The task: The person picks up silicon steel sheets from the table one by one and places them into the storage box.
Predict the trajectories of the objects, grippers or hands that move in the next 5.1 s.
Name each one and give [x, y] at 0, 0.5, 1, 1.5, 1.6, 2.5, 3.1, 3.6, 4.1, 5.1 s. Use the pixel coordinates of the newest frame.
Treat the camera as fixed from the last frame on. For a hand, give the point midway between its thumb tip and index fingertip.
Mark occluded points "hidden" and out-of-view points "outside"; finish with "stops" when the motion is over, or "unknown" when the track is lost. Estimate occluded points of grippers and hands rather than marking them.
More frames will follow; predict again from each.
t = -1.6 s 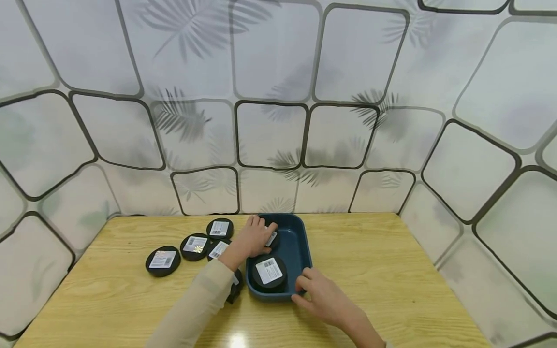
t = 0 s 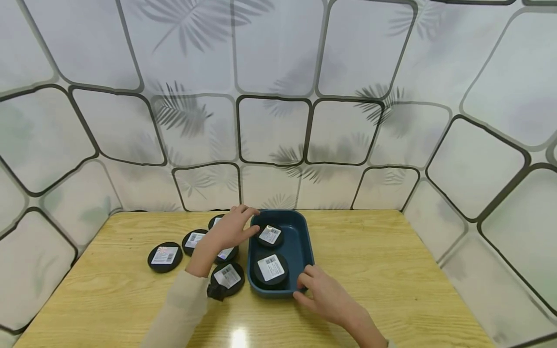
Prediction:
left hand: [259, 221] [242, 229] [233, 238] [226, 248] [226, 250] [221, 265] [186, 255] [170, 255] [166, 260] [168, 253]

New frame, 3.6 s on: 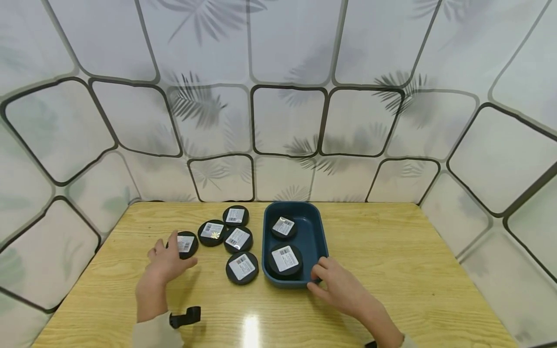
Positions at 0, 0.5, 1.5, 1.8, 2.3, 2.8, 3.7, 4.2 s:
black round steel sheet with white label: [183, 245] [183, 245] [184, 244] [185, 243] [185, 244] [185, 245] [196, 233] [214, 230]
left hand: [186, 245] [183, 250] [185, 243] [187, 240] [186, 241] [186, 241] [197, 229] [215, 225]

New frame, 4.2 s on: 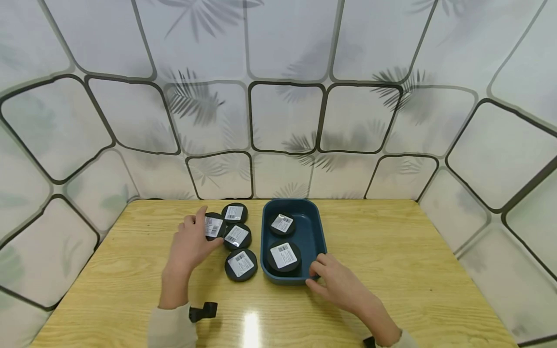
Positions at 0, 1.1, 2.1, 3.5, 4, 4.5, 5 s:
black round steel sheet with white label: [211, 227] [257, 230] [267, 224] [284, 220] stops
left hand: [213, 222] [260, 228] [270, 221] [286, 219] stops

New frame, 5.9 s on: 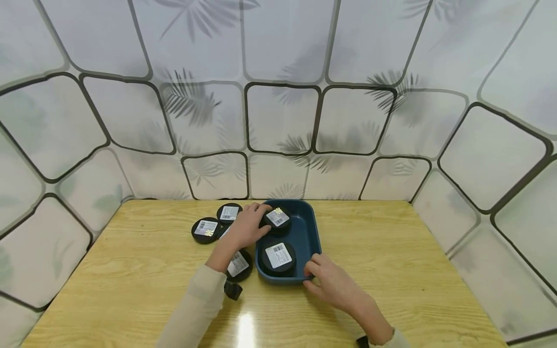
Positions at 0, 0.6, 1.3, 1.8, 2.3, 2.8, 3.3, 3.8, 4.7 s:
left hand: [271, 217] [251, 223] [239, 228] [233, 227] [232, 229] [229, 234] [229, 240] [231, 248] [243, 262]

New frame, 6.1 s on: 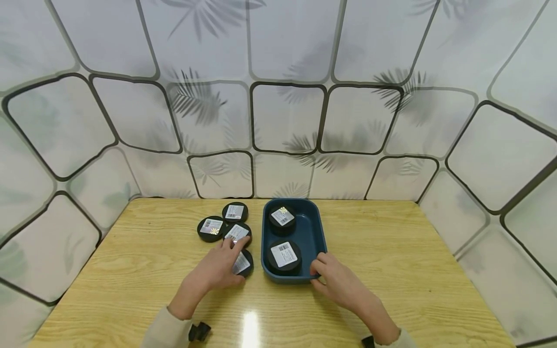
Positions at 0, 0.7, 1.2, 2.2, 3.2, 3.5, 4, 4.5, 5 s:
black round steel sheet with white label: [240, 263] [237, 261] [233, 253] [238, 230] [256, 216] [268, 211] [280, 209] stops
left hand: [247, 257] [242, 259] [239, 250] [242, 228] [260, 213] [271, 208] [285, 206] [288, 207] [288, 210]

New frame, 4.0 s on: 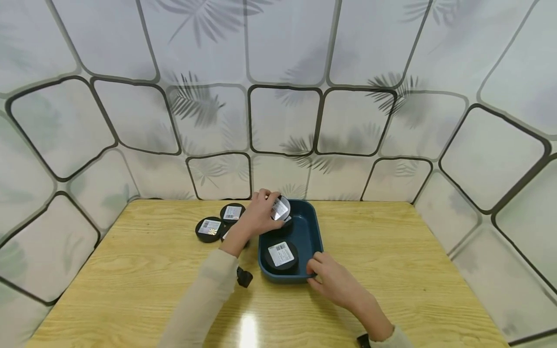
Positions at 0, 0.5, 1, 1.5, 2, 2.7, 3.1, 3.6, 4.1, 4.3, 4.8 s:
left hand: [282, 206] [285, 208] [285, 210] [284, 212] [280, 212] [257, 209] [247, 215] [241, 219] [243, 224] [242, 225] [238, 225]

